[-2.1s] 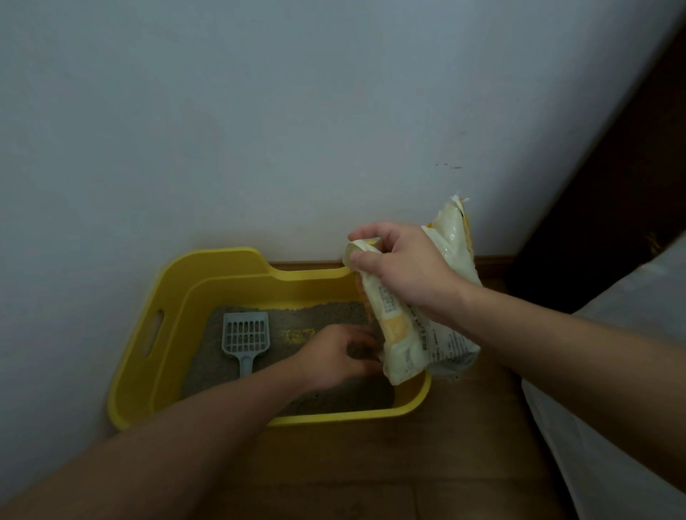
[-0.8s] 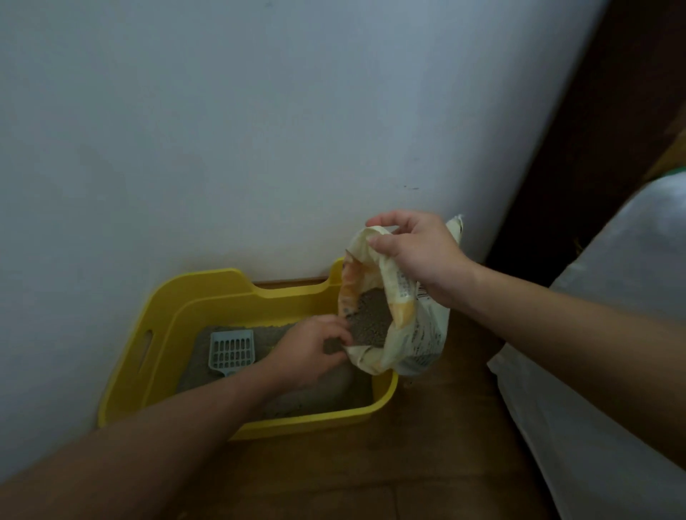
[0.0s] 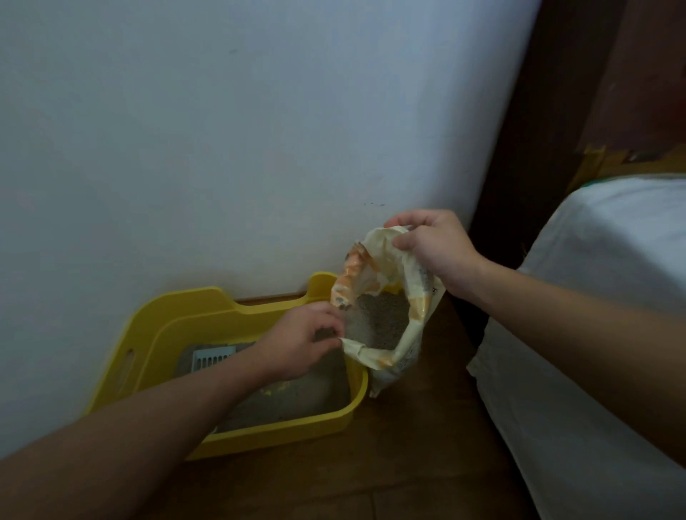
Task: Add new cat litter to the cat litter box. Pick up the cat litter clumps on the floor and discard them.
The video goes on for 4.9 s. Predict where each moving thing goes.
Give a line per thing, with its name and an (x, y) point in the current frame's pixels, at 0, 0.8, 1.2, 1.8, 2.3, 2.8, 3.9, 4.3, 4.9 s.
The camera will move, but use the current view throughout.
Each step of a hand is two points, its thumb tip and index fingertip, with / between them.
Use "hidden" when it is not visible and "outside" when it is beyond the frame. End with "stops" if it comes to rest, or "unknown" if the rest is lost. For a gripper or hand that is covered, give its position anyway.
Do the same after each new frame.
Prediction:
white and yellow cat litter bag: (386, 311) (403, 304) (408, 308) (412, 324) (407, 340) (404, 342) (399, 351) stops
left hand: (342, 340)/(345, 340) (365, 325)/(366, 323) (386, 321)/(388, 322) (403, 342)/(404, 346) (403, 355)/(401, 356) (399, 351)/(403, 346) (380, 337)/(384, 316) (350, 334)/(352, 311) (260, 328)/(256, 313)
right hand: (393, 244)/(384, 230) (420, 228)/(410, 220) (422, 230)/(416, 218) (419, 255)/(411, 252) (407, 277)/(401, 274) (398, 287)/(395, 276) (400, 271)/(399, 256) (378, 268)/(377, 249) (294, 285)/(294, 264)

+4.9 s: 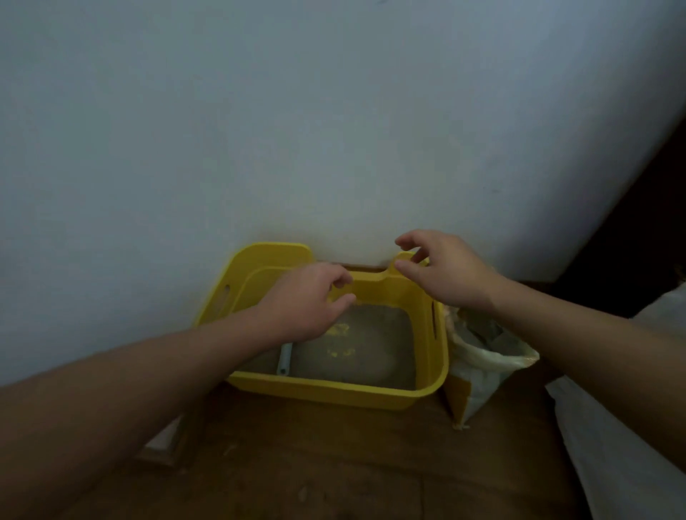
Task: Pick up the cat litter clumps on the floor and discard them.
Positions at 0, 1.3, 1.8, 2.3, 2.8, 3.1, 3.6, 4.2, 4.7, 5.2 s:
bunch of gray cat litter clumps: hidden (273, 514) (273, 514) (273, 514) (271, 499) (277, 486) (309, 474) (345, 519) outside outside
bunch of gray cat litter clumps: hidden (300, 498) (300, 498) (300, 498) (303, 489) (306, 480) (335, 477) outside outside outside
left hand: (354, 293)/(351, 278) (267, 466)/(278, 428) (275, 505)/(281, 467) (279, 519)/(283, 489) (279, 509)/(281, 493) (286, 498)/(286, 488) (324, 499)/(322, 480) outside/(356, 519) outside outside
right hand: (394, 258)/(395, 237) (301, 457)/(292, 427) (299, 493)/(292, 468) (300, 502)/(284, 488) (300, 500)/(295, 487) (301, 493)/(291, 481) (329, 494)/(319, 480) outside outside outside

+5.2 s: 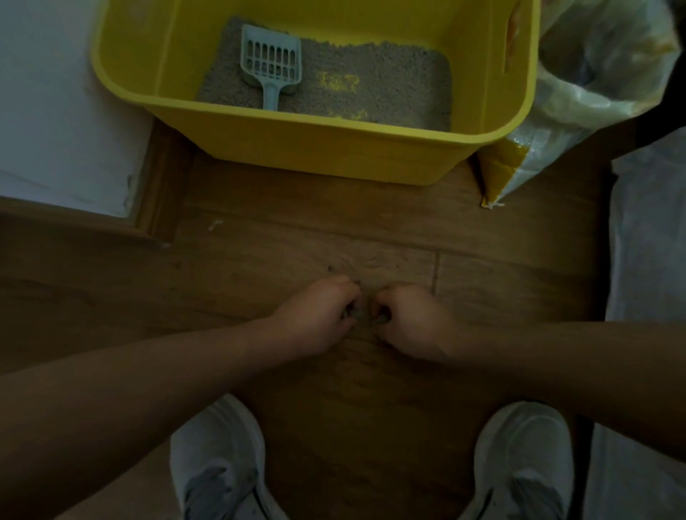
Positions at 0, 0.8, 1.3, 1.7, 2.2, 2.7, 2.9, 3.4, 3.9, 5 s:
bunch of gray cat litter clumps: (350, 310) (322, 286) (333, 289) (337, 290) (334, 280) (344, 252) (341, 239) (348, 98) outside hidden
bunch of gray cat litter clumps: (381, 314) (372, 273) (360, 282) (361, 284) (367, 272) (383, 237) (385, 226) (424, 52) outside hidden
left hand: (356, 317)/(358, 307) (331, 296)/(334, 279) (339, 299)/(338, 275) (344, 303)/(341, 282) (342, 293)/(335, 273) (355, 266)/(352, 244) (354, 254)/(350, 233) (368, 115)/(357, 81) outside unknown
right hand: (377, 324)/(372, 319) (360, 283)/(360, 271) (350, 294)/(344, 276) (351, 298)/(347, 285) (354, 284)/(351, 273) (365, 256)/(362, 244) (367, 246)/(364, 232) (392, 70)/(400, 52) outside unknown

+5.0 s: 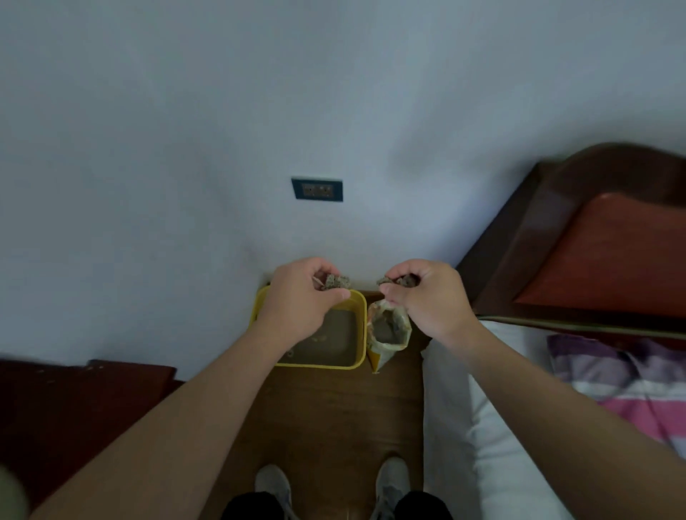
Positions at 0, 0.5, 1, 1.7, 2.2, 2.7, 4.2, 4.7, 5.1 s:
bunch of gray cat litter clumps: (334, 282) (320, 220) (373, 248) hidden hidden hidden hidden hidden hidden
bunch of gray cat litter clumps: (402, 281) (448, 222) (533, 278) hidden hidden hidden hidden hidden hidden
left hand: (349, 288)/(340, 275) (342, 233)/(335, 207) (400, 275)/(394, 243) unknown
right hand: (382, 283)/(385, 279) (407, 230)/(412, 216) (471, 279)/(485, 264) unknown

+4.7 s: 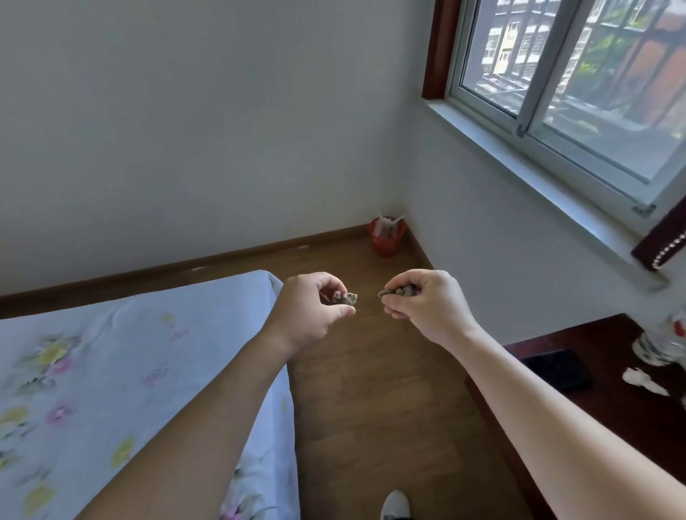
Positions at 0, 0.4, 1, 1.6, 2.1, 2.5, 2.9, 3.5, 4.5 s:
bunch of gray cat litter clumps: (343, 298) (348, 230) (332, 159) (358, 131) (362, 114) (372, 125) (381, 156) (382, 208) hidden
bunch of gray cat litter clumps: (403, 291) (395, 225) (366, 158) (386, 128) (385, 112) (389, 127) (396, 160) (394, 209) hidden
left hand: (354, 310)/(346, 300) (357, 240)/(350, 230) (338, 166)/(334, 159) (361, 137)/(357, 131) (365, 119)/(363, 112) (372, 129)/(372, 123) (380, 159)/(381, 156) (384, 210)/(385, 208) (383, 208)/(384, 205)
right hand: (384, 298)/(386, 294) (381, 232)/(383, 228) (357, 162)/(358, 159) (379, 132)/(379, 129) (379, 116)/(380, 112) (384, 129)/(385, 126) (392, 162)/(392, 159) (390, 210)/(390, 208) (391, 210)/(392, 209)

